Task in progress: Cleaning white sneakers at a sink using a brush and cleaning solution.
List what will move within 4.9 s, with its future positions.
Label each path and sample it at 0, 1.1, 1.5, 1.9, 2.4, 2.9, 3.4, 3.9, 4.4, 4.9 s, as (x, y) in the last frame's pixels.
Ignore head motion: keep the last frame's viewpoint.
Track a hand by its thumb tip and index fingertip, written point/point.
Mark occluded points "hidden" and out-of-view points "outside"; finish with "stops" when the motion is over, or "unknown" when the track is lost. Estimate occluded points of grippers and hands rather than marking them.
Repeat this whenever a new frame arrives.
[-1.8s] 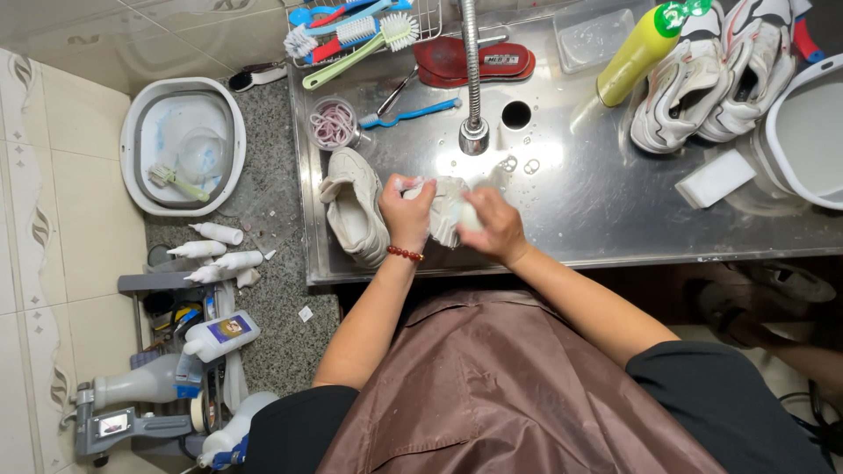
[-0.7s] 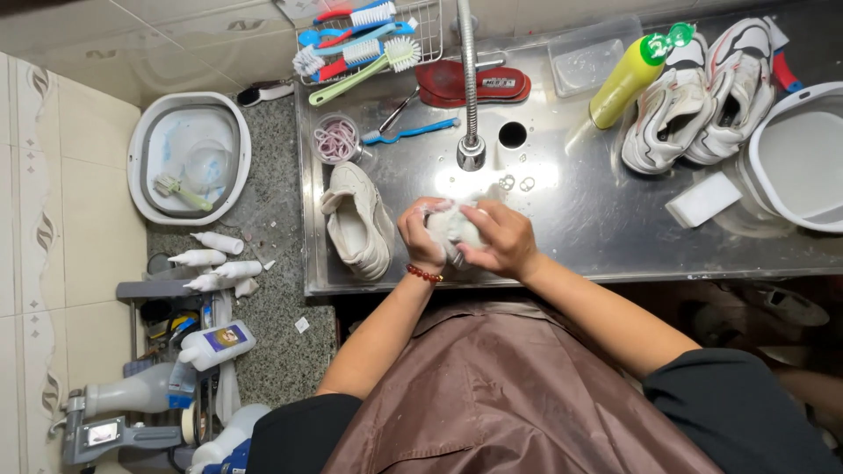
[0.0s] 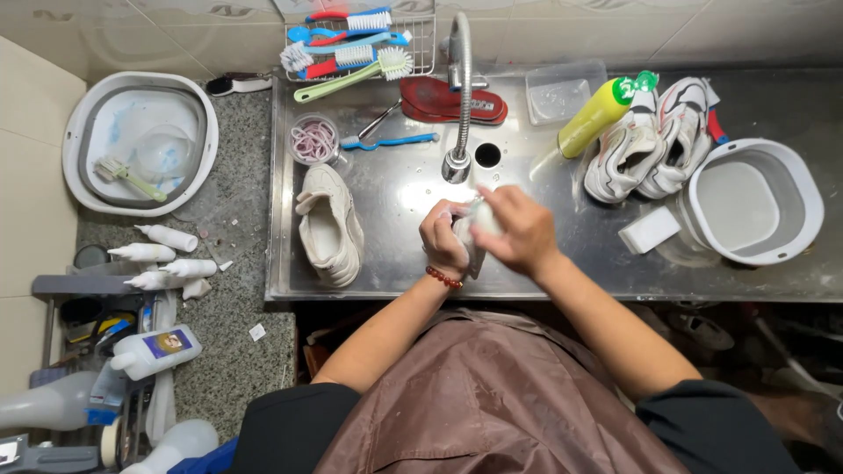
white sneaker: (466, 240) (458, 227) (452, 231) (449, 242) (443, 240) (442, 242) (440, 242) (440, 240) (430, 240) (420, 238)
white handheld scrub brush: (483, 219) (475, 267) (486, 220) (472, 219) (476, 227) (462, 227) (468, 222) (470, 216) (460, 220) (448, 232)
left hand: (444, 213)/(464, 214) (427, 199)/(446, 201) (429, 214)/(434, 207) (427, 222)/(432, 217) (419, 218)/(421, 213) (428, 220)/(426, 215) (413, 222)/(421, 219) (417, 228)/(422, 225) (401, 219)/(407, 218) (396, 219)/(403, 219)
right hand: (471, 231)/(477, 192) (464, 271)/(477, 240) (468, 225)/(488, 200) (454, 224)/(471, 193) (460, 228)/(470, 202) (451, 227)/(463, 196) (456, 223)/(462, 195) (458, 223)/(461, 198) (443, 223)/(450, 197) (435, 239)/(439, 207)

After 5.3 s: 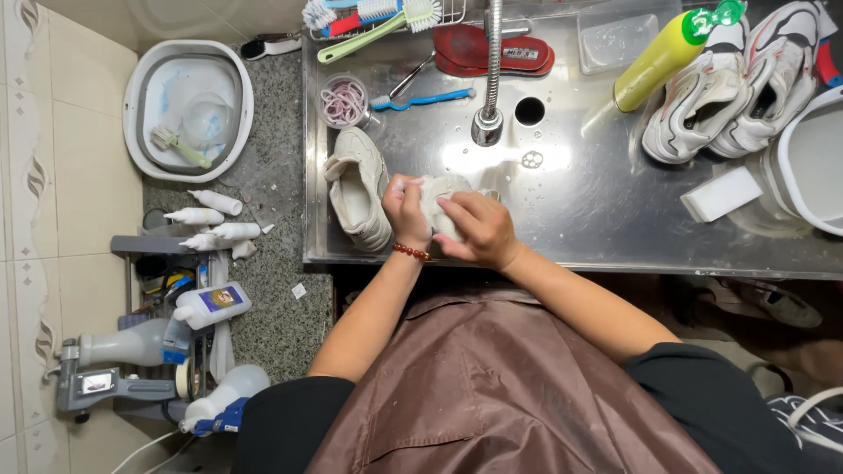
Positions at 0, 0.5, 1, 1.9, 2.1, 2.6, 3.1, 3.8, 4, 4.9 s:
white sneaker: (443, 204) (464, 212) (495, 202) (418, 220) (408, 224) (417, 226) (414, 216) (414, 216) (414, 225) (416, 209)
white handheld scrub brush: (452, 221) (484, 198) (518, 179) (426, 205) (424, 202) (426, 195) (440, 188) (437, 198) (402, 217) (434, 239)
left hand: (413, 183)/(419, 189) (432, 188)/(455, 184) (465, 178)/(487, 178) (438, 219)/(421, 184) (419, 222)/(398, 178) (397, 204)/(418, 184) (387, 199)/(413, 184) (388, 197)/(407, 184) (398, 197)/(418, 187) (386, 192)/(397, 177)
right hand: (438, 239)/(441, 203) (469, 203)/(475, 165) (502, 190)/(511, 151) (419, 218)/(432, 173) (408, 216)/(420, 171) (408, 210)/(417, 169) (424, 201)/(432, 164) (423, 209)/(429, 173) (404, 227)/(405, 186) (425, 246)/(432, 213)

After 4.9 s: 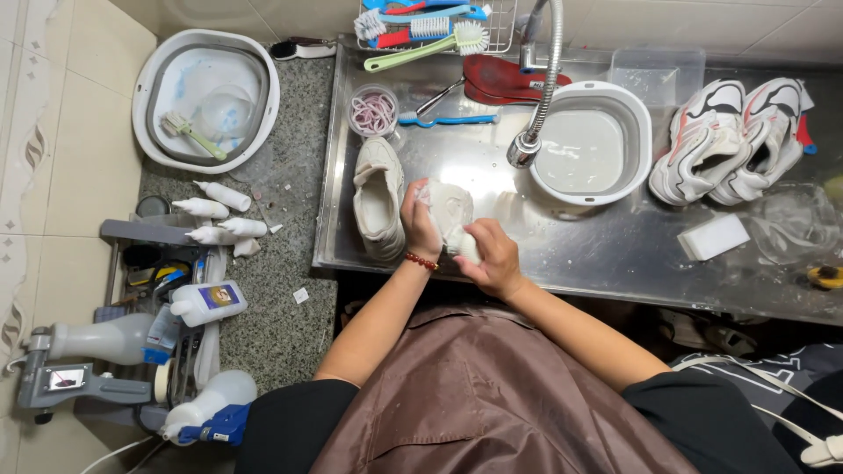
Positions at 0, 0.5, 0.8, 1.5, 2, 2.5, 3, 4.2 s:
white sneaker: (449, 215) (440, 216) (448, 219) (447, 221) (444, 233) (450, 233) (452, 231) (449, 225)
white handheld scrub brush: (468, 245) (471, 211) (471, 207) (472, 245) (474, 219) (493, 222) (495, 218) (480, 233)
left hand: (423, 195)/(434, 182) (427, 207)/(428, 189) (433, 210)/(437, 193) (424, 214)/(431, 197) (424, 224)/(426, 203) (423, 225)/(423, 206) (422, 221)/(422, 203) (421, 216)/(422, 198)
right hand: (457, 250)/(469, 220) (459, 220)/(470, 194) (465, 218)/(477, 191) (462, 259)/(471, 229) (462, 219)/(471, 191) (482, 226)/(485, 202) (483, 221)/(485, 200) (477, 237)/(478, 211)

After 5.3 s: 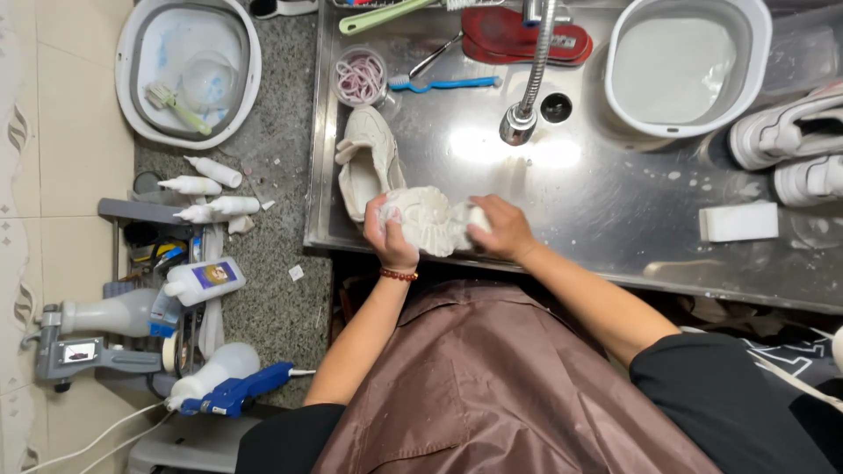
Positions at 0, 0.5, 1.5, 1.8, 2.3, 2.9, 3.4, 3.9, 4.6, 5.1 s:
white sneaker: (428, 221) (427, 212) (423, 203) (423, 200) (436, 208) (495, 191) (534, 197) (487, 244) (441, 238) (444, 237)
white handheld scrub brush: (478, 220) (479, 233) (466, 214) (463, 205) (503, 218) (572, 200) (600, 219) (521, 207) (463, 236) (459, 237)
left hand: (393, 209)/(394, 191) (388, 203)/(390, 187) (390, 198)/(389, 185) (391, 198)/(390, 185) (393, 194)/(389, 178) (442, 238)/(446, 192) (498, 254)/(503, 219) (461, 258)/(475, 226) (445, 269)/(443, 205) (449, 266)/(450, 201)
right hand: (462, 226)/(463, 197) (467, 242)/(467, 213) (464, 228)/(463, 205) (463, 221)/(461, 198) (493, 219)/(499, 198) (593, 169)/(560, 158) (630, 196)/(597, 165) (513, 205)/(512, 164) (449, 245)/(466, 200) (450, 245)/(464, 205)

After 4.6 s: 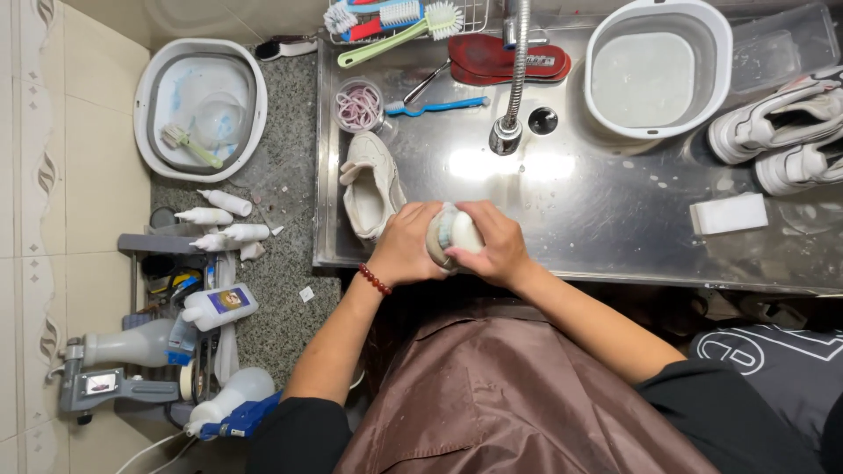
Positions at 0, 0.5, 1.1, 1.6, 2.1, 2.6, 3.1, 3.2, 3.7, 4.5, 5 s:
white sneaker: (444, 238) (446, 238) (457, 228) (471, 210) (455, 212) (483, 220) (495, 219) (500, 215) (495, 194) (492, 198) (494, 221)
white handheld scrub brush: (464, 233) (461, 234) (474, 234) (486, 211) (483, 225) (493, 227) (513, 210) (531, 191) (521, 187) (527, 209) (516, 193)
left hand: (450, 268)/(443, 207) (453, 266)/(450, 204) (457, 261)/(467, 195) (475, 235)/(470, 172) (458, 241)/(453, 179) (483, 248)/(489, 185) (500, 242)/(503, 188) (500, 245)/(505, 184) (502, 227)/(486, 162) (489, 237)/(476, 174) (484, 251)/(488, 185)
right hand: (451, 242)/(464, 199) (452, 242)/(463, 203) (461, 241)/(472, 203) (475, 225)/(493, 191) (467, 231)/(481, 197) (478, 236)/(492, 188) (501, 217)/(511, 169) (510, 207)/(519, 163) (499, 201)/(521, 162) (508, 215)/(526, 182) (498, 198)/(513, 157)

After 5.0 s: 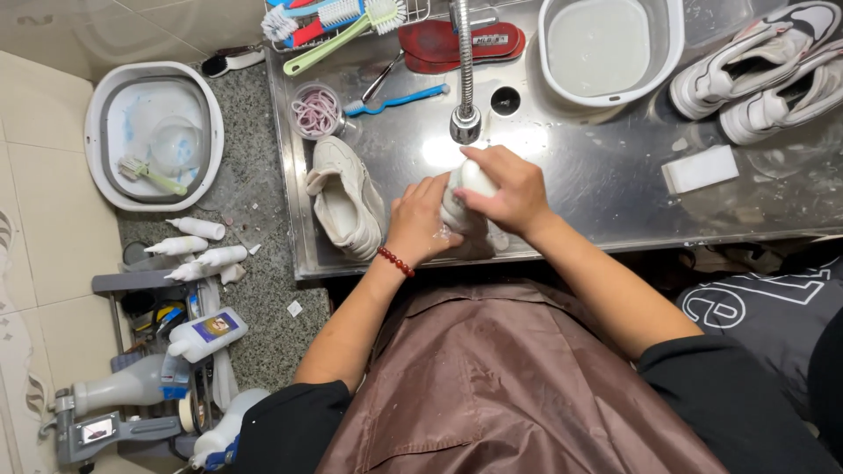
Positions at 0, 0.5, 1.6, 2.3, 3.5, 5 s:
white sneaker: (462, 211) (456, 215) (437, 220) (426, 224) (433, 219) (422, 217)
white handheld scrub brush: (476, 180) (462, 188) (459, 211) (458, 200) (476, 200) (458, 223)
left hand: (458, 241)/(449, 175) (450, 242)/(445, 183) (426, 240)/(430, 189) (416, 244)/(412, 197) (414, 241)/(401, 195) (422, 238)/(400, 188)
right hand: (459, 189)/(465, 144) (454, 198)/(447, 154) (443, 222)/(449, 185) (443, 210)/(449, 175) (462, 209)/(463, 178) (444, 233)/(446, 200)

